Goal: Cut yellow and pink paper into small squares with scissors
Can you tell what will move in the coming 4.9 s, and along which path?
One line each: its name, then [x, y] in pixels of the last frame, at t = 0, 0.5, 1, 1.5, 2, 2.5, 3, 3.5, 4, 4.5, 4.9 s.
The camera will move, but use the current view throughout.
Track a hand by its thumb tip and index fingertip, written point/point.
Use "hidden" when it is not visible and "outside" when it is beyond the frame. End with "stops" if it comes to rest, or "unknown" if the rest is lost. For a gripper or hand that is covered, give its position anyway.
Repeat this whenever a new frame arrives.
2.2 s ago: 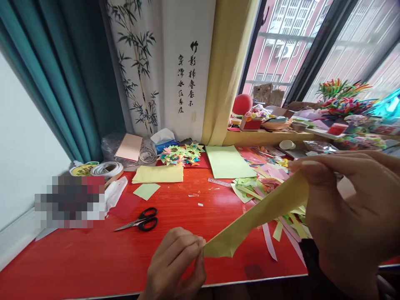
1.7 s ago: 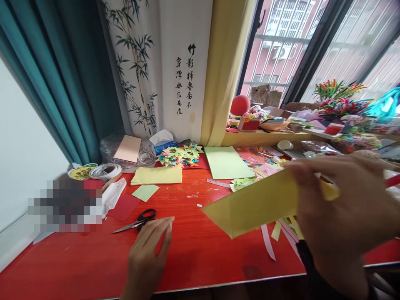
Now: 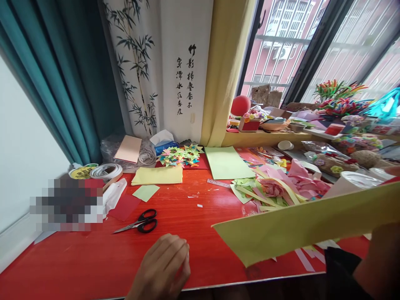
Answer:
large yellow paper sheet: hidden [298, 264] [263, 254] [243, 254] [229, 233] [208, 242] [213, 247] [211, 246] [217, 247] [217, 245] [216, 251]
left hand: [183, 250]/[194, 247] [263, 256]/[252, 233] [249, 239]/[245, 232] [229, 228]/[220, 232] [215, 209]/[222, 208] [192, 195]/[187, 187] [209, 202]/[206, 203] [208, 199]/[205, 200] [210, 202]/[206, 204] [203, 198]/[203, 190] [201, 220]/[205, 206]

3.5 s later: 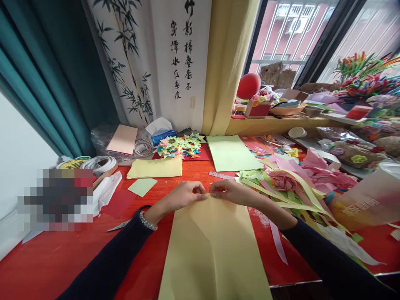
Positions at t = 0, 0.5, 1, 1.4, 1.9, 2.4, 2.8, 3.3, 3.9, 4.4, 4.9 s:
large yellow paper sheet: [212, 250] [219, 252] [220, 248] [218, 253] [213, 241] [215, 240] [212, 234] stops
left hand: [209, 197]/[205, 197] [211, 200]/[207, 202] [204, 194]/[203, 185] [202, 219]/[206, 202] [199, 213]/[202, 196] [200, 213]/[201, 196] [202, 214]/[199, 194] [202, 216]/[199, 195] [202, 213]/[200, 194] [206, 220]/[202, 199] [206, 221]/[202, 199]
right hand: [212, 194]/[211, 198] [208, 196]/[210, 200] [212, 186]/[207, 183] [213, 214]/[207, 198] [210, 202]/[201, 190] [209, 204]/[202, 190] [209, 201]/[204, 188] [210, 206]/[206, 192] [214, 201]/[209, 187] [213, 211]/[209, 195] [213, 210]/[209, 195]

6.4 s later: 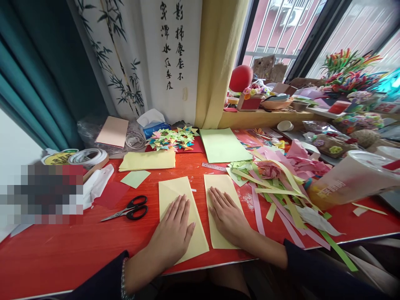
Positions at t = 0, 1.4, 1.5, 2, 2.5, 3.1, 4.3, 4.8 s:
large yellow paper sheet: [223, 208] [223, 211] [223, 211] [221, 214] [206, 174] [197, 165] [200, 201] [201, 195]
left hand: [192, 223]/[190, 201] [211, 169]/[206, 177] [211, 174]/[206, 180] [208, 188]/[205, 185] [182, 163]/[179, 165] [172, 169]/[171, 169] [173, 180]/[177, 176] [176, 172]/[174, 165]
right hand: [211, 208]/[208, 191] [234, 226]/[212, 211] [225, 229]/[206, 215] [206, 247]/[211, 214] unknown

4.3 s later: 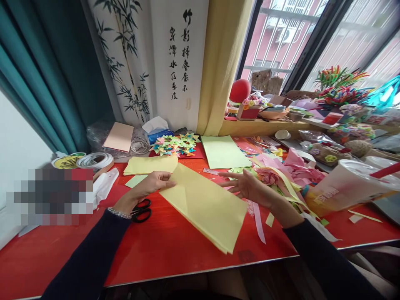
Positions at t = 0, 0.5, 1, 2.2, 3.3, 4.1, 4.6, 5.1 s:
large yellow paper sheet: [203, 204] [204, 198] [201, 198] [206, 209] [209, 215] stops
narrow yellow paper sheet: [150, 165] [150, 165] [150, 165] [150, 165] [151, 166] [204, 217] [207, 219] [208, 218]
left hand: [178, 183]/[181, 181] [181, 176]/[178, 170] [185, 181]/[183, 179] [145, 178]/[144, 183] [157, 173]/[159, 170] [191, 215]/[203, 214] [192, 225]/[209, 230] [192, 227]/[209, 232]
right hand: [235, 173]/[218, 176] [205, 184]/[201, 190] [209, 181]/[202, 181] [208, 181]/[210, 189] [208, 188]/[213, 195] stops

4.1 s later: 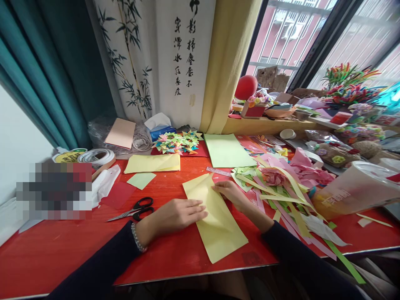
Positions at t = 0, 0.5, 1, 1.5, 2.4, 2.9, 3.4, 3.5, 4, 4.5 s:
large yellow paper sheet: [216, 218] [215, 218] [214, 217] [210, 208] [210, 209] [205, 166] [206, 179] [209, 176] [209, 199] [212, 217]
narrow yellow paper sheet: [211, 218] [212, 220] [213, 219] [210, 210] [208, 211] [203, 167] [203, 184] [205, 179] [211, 199] hidden
left hand: [195, 216]/[208, 214] [196, 225]/[213, 231] [196, 228]/[213, 233] [187, 184]/[185, 181] [194, 190]/[190, 198] [185, 158]/[186, 159] [197, 170]/[196, 172] [199, 171]/[197, 171] [195, 179]/[192, 187] [193, 179]/[192, 175]
right hand: [214, 188]/[218, 195] [214, 188]/[219, 194] [213, 188]/[217, 194] [214, 179]/[213, 183] [216, 179]/[215, 184] [226, 161]/[218, 156] [224, 171]/[218, 169] [226, 168]/[220, 168] [218, 177]/[209, 178] [213, 183]/[206, 183]

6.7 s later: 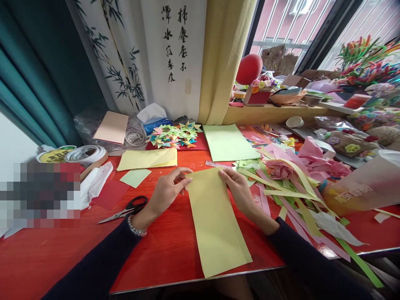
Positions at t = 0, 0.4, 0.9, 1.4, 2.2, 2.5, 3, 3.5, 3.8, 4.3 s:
large yellow paper sheet: [216, 220] [217, 222] [216, 222] [211, 187] [175, 145] [143, 138] [138, 129] [146, 127] [156, 132] [155, 132]
black-handled scissors: [127, 211] [127, 211] [127, 211] [127, 211] [127, 211] [121, 216] [174, 222] [202, 192] stops
left hand: [191, 179]/[193, 173] [191, 179]/[196, 171] [194, 180]/[192, 166] [206, 190]/[203, 195] [174, 165]/[173, 161] [146, 155]/[145, 150] [144, 152]/[146, 147] [155, 153]/[156, 148] [161, 157]/[162, 150] [162, 157]/[163, 150]
right hand: [220, 172]/[220, 180] [221, 171]/[218, 179] [219, 173]/[221, 181] [228, 165]/[217, 169] [220, 161]/[216, 156] [132, 219]/[128, 217] [183, 233]/[179, 228] [200, 206]/[190, 189] [202, 204]/[191, 188] [201, 200]/[194, 191]

